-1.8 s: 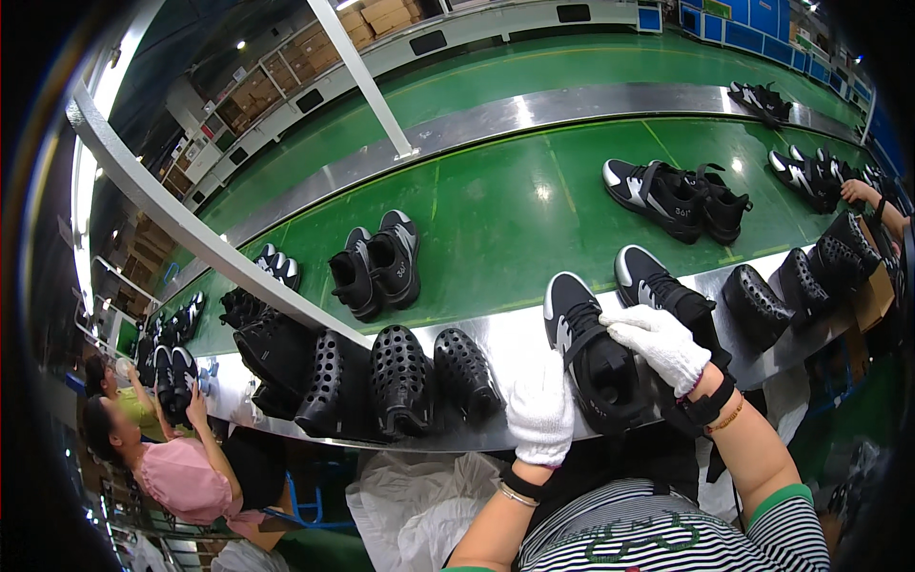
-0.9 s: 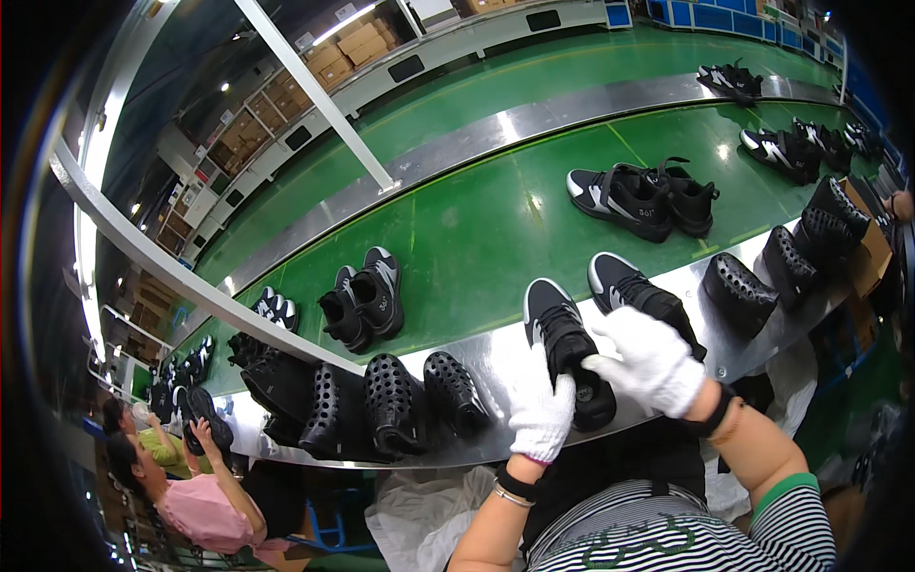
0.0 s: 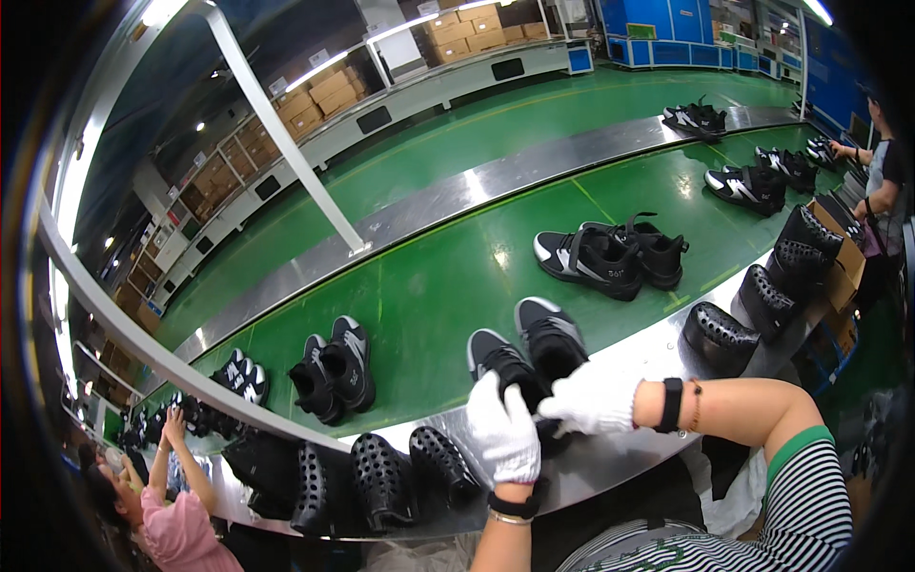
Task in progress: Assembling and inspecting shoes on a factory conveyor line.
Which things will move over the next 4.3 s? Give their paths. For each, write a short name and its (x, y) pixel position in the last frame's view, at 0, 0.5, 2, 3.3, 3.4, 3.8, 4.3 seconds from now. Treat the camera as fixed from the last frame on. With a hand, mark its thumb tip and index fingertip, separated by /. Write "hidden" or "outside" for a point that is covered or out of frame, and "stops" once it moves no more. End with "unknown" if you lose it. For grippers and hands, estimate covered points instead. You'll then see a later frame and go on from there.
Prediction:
black and grey sneaker, left foot: (503, 375) (434, 354) stops
black and grey sneaker, right foot: (553, 343) (473, 325) stops
black and grey sneaker, left foot: (588, 265) (588, 265) (593, 386) (602, 368) stops
black and grey sneaker, right foot: (643, 250) (643, 250) (644, 377) (668, 352) (668, 352) (640, 384) (648, 383)
black perforated plastic shoe insert: (721, 332) (721, 332) (725, 330) (654, 418) (714, 372) (715, 394) (644, 384)
left hand: (516, 394)/(496, 377) (555, 458)/(530, 441) (664, 449)/(662, 421) (634, 404)/(618, 373) (630, 397)/(619, 372) (626, 385)/(626, 361) (645, 370)/(638, 360)
right hand: (557, 425)/(556, 413) (517, 288)/(510, 283) (759, 351)/(745, 335) (688, 444)/(699, 392) (723, 406)/(740, 360) (732, 416)/(752, 370) (650, 403)/(659, 366)

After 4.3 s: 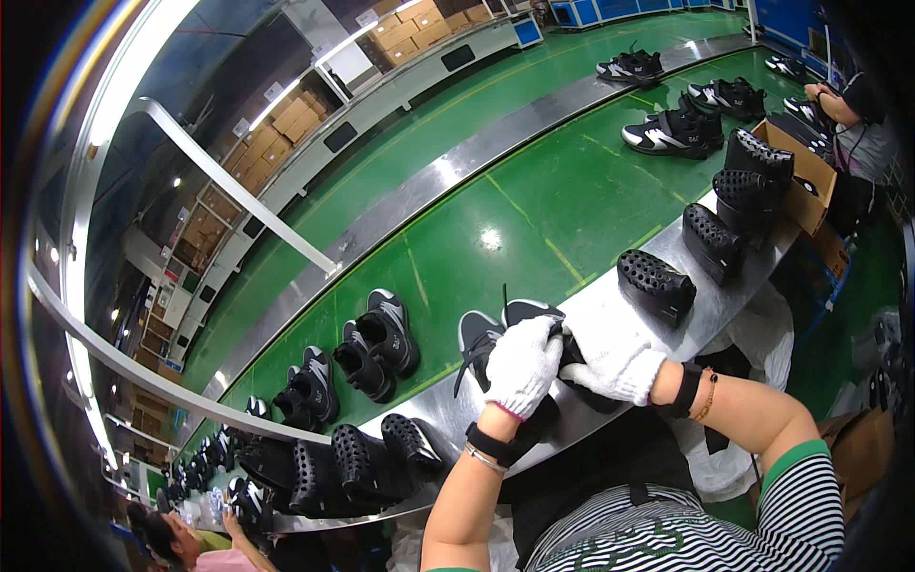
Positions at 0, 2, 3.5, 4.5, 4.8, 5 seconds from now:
black and grey sneaker, right foot: (563, 350) (566, 360) (551, 329) (543, 336) stops
black perforated plastic shoe insert: (412, 443) (412, 443) (412, 443) (410, 449) (433, 449) (514, 397)
left hand: (561, 338)/(556, 329) (537, 326)/(536, 330) (555, 368)/(541, 339) (415, 477)/(400, 465) (435, 466)/(428, 449) (474, 429)/(464, 408)
right hand: (568, 369)/(573, 332) (565, 330)/(551, 311) (588, 329)/(580, 297) (460, 473)/(437, 458) (471, 483)/(451, 438) (541, 429)/(535, 378)

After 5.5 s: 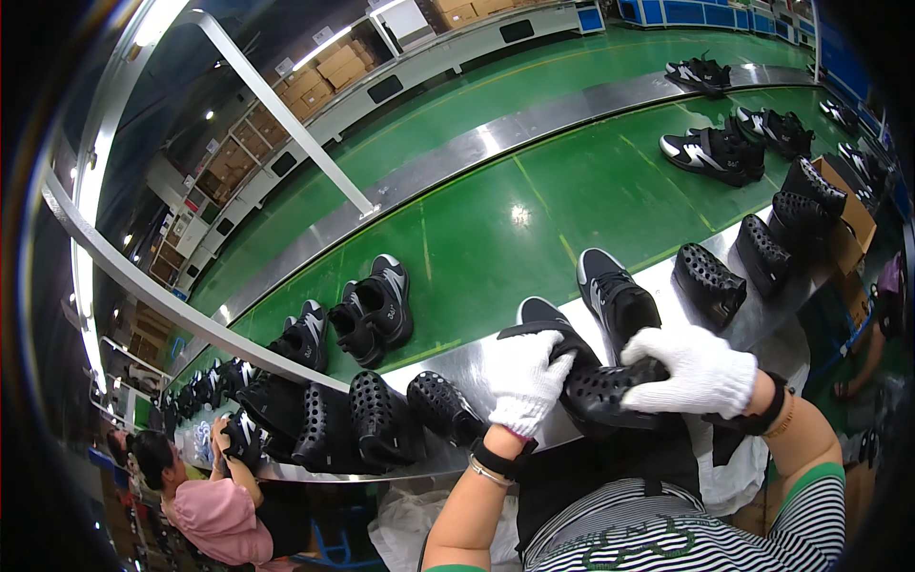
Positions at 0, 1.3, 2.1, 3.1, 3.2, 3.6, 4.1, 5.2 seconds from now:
black and grey sneaker, left foot: (569, 355) (556, 365) (556, 367) (568, 338) (569, 323) (473, 290) (431, 282) (431, 282)
black and grey sneaker, right foot: (619, 306) (619, 306) (619, 306) (620, 304) (619, 302) (509, 253) (468, 263) (468, 263)
black and grey sneaker, left foot: (708, 159) (708, 159) (708, 159) (708, 159) (708, 159) (708, 159) (708, 159) (545, 204)
black and grey sneaker, right foot: (729, 146) (729, 146) (729, 146) (729, 146) (729, 146) (729, 146) (729, 146) (601, 187)
left hand: (568, 355)/(558, 336) (539, 399)/(510, 379) (546, 410)/(534, 383) (571, 363)/(553, 344) (580, 357)/(558, 336) (559, 407)/(536, 389) (548, 413)/(540, 402) (549, 398)/(533, 383)
right hand: (633, 401)/(634, 359) (582, 354)/(574, 340) (581, 360)/(572, 343) (632, 405)/(625, 346) (616, 408)/(608, 362) (492, 315)/(498, 300) (558, 214)/(560, 211) (586, 190)/(583, 184)

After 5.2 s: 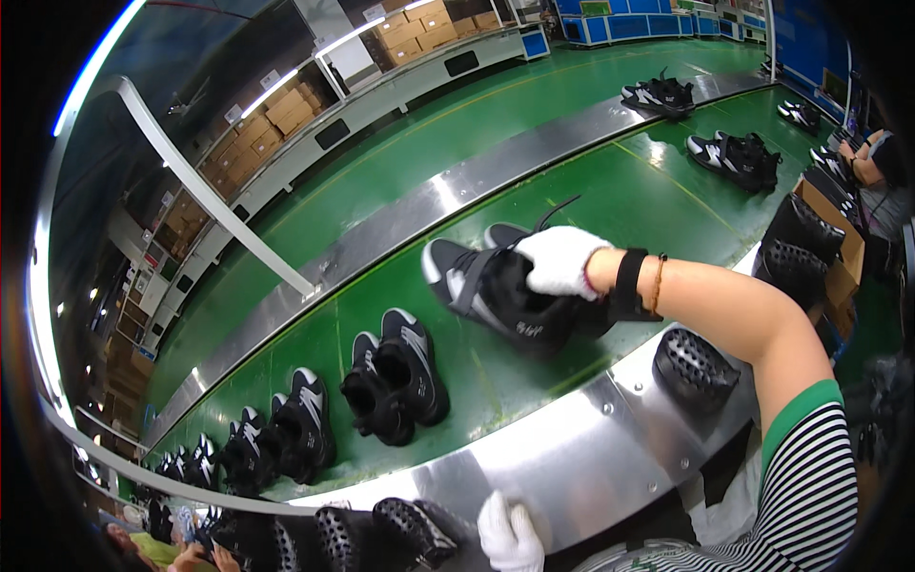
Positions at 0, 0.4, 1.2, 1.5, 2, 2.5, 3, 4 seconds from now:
black and grey sneaker, left foot: (493, 296) (538, 462) (551, 459) stops
black and grey sneaker, right foot: (560, 286) (612, 483) (673, 497) (673, 497) (673, 497) (633, 465) (630, 458) (618, 454)
black perforated plastic shoe insert: (696, 365) (696, 365) (725, 329) (595, 503) (593, 503) (643, 445) hidden hidden
left hand: (522, 508)/(504, 495) (533, 495)/(505, 475) (625, 510)/(619, 481) (598, 548)/(550, 440) (588, 495)/(534, 462) (588, 423)/(585, 380) (601, 416)/(602, 397) (611, 408)/(610, 408)
right hand: (541, 278)/(536, 265) (609, 449)/(591, 433) (738, 366)/(732, 357) (669, 520)/(657, 515) (624, 537)/(639, 483) (663, 459)/(668, 426) (630, 439)/(632, 410) (599, 432)/(603, 402)

